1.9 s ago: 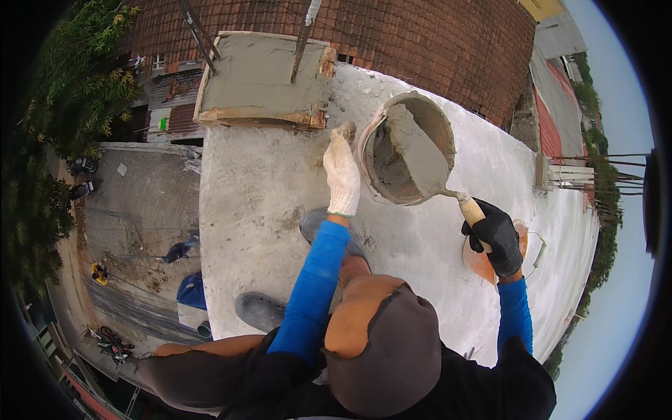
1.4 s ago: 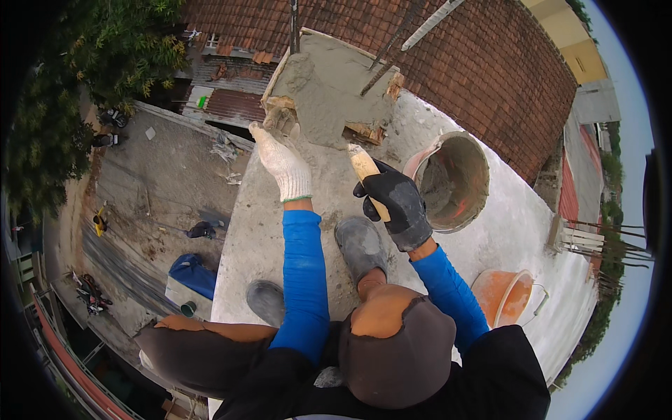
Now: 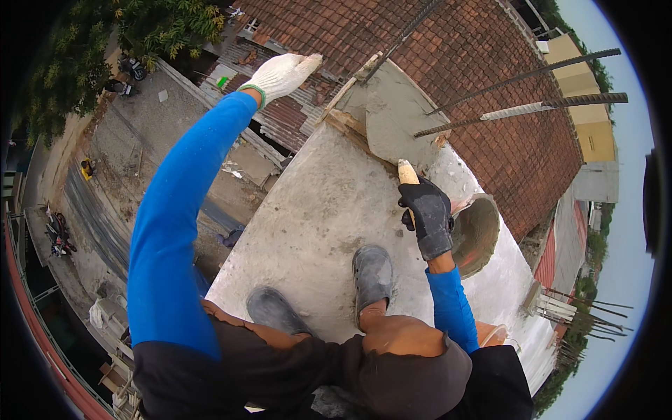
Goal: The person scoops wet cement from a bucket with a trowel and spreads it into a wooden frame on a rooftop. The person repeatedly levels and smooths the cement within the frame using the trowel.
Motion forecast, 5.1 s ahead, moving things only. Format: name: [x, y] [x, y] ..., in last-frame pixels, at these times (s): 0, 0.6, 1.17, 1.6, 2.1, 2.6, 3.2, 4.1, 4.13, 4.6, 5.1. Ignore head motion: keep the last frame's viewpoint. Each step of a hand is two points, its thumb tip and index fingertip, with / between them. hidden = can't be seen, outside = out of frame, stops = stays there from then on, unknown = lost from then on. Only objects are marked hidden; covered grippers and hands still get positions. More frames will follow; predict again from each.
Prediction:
wooden-handled cement trowel: [402, 157] [404, 155] [347, 99] [337, 107] [343, 94] [325, 107] [347, 113] [344, 101] [344, 98] [350, 98] [338, 119]
left hand: [322, 59]/[306, 72] [351, 61]/[342, 68] [273, 65]/[268, 73] [276, 64]/[271, 73] [266, 66]/[263, 74] [274, 68]/[265, 74] [279, 67]/[269, 72] [272, 69]/[262, 74] [272, 69]/[262, 74] [267, 69]/[258, 73] [265, 70]/[254, 74]
right hand: [409, 188]/[408, 180] [415, 183]/[409, 186] [341, 99]/[338, 105] [323, 107]/[323, 111] [328, 87]/[326, 94] [313, 113]/[310, 118] [345, 116]/[341, 119] [350, 96]/[345, 103] [351, 92]/[345, 100] [354, 94]/[351, 95] [326, 121]/[321, 121]

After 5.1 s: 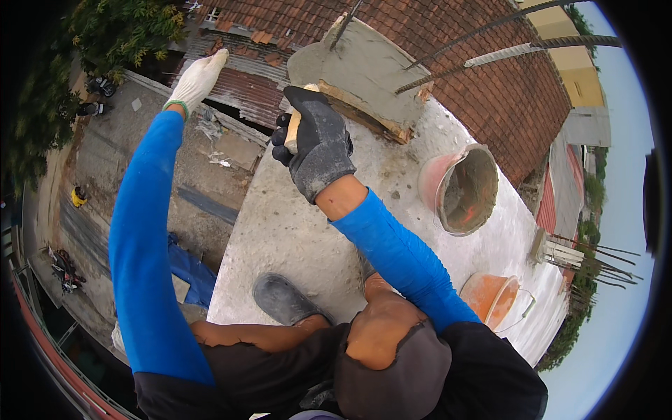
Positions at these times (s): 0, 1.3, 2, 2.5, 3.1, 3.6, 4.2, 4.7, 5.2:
wooden-handled cement trowel: [310, 87] [387, 100] [380, 83] [342, 110] [319, 77] [318, 63] [301, 62] [299, 50] [291, 81]
left hand: [226, 53]/[217, 61] [201, 58]/[193, 65] [208, 62]/[197, 70] [209, 69]/[197, 80] [200, 70]/[190, 80] [202, 67]/[192, 77] [198, 74]/[187, 80] [194, 74]/[185, 81] [192, 75]/[180, 82]
right hand: [297, 91]/[292, 93] [406, 124]/[402, 123] [384, 110]/[384, 114] [351, 132]/[347, 133] [328, 72]/[319, 82] [328, 56]/[314, 68] [308, 58]/[297, 72] [294, 41]/[283, 53] [288, 77]/[276, 88]

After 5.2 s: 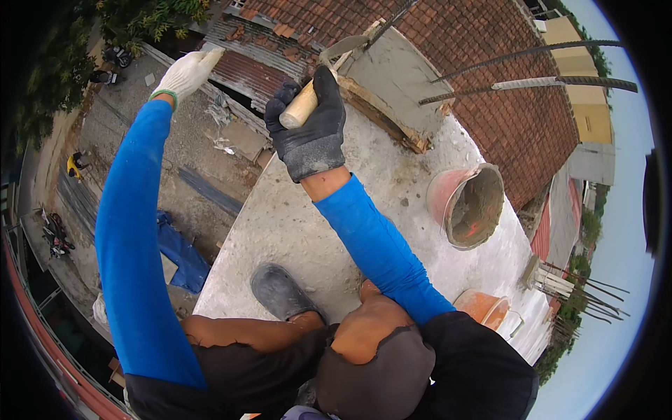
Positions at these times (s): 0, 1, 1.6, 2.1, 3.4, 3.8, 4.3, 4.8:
wooden-handled cement trowel: [327, 73] [350, 103] [406, 101] [396, 113] [400, 100] [409, 94] [400, 89] [409, 87]
left hand: [222, 52]/[207, 58] [220, 45]/[206, 53] [205, 50]/[190, 60] [205, 52]/[188, 63] [196, 62]/[182, 71] [198, 60]/[185, 65] stops
right hand: [325, 70]/[310, 79] [348, 112]/[333, 119] [413, 128]/[408, 129] [406, 143]/[397, 136] [400, 125]/[405, 112] [414, 115]/[417, 104] [404, 114]/[407, 97] [401, 106]/[409, 100]

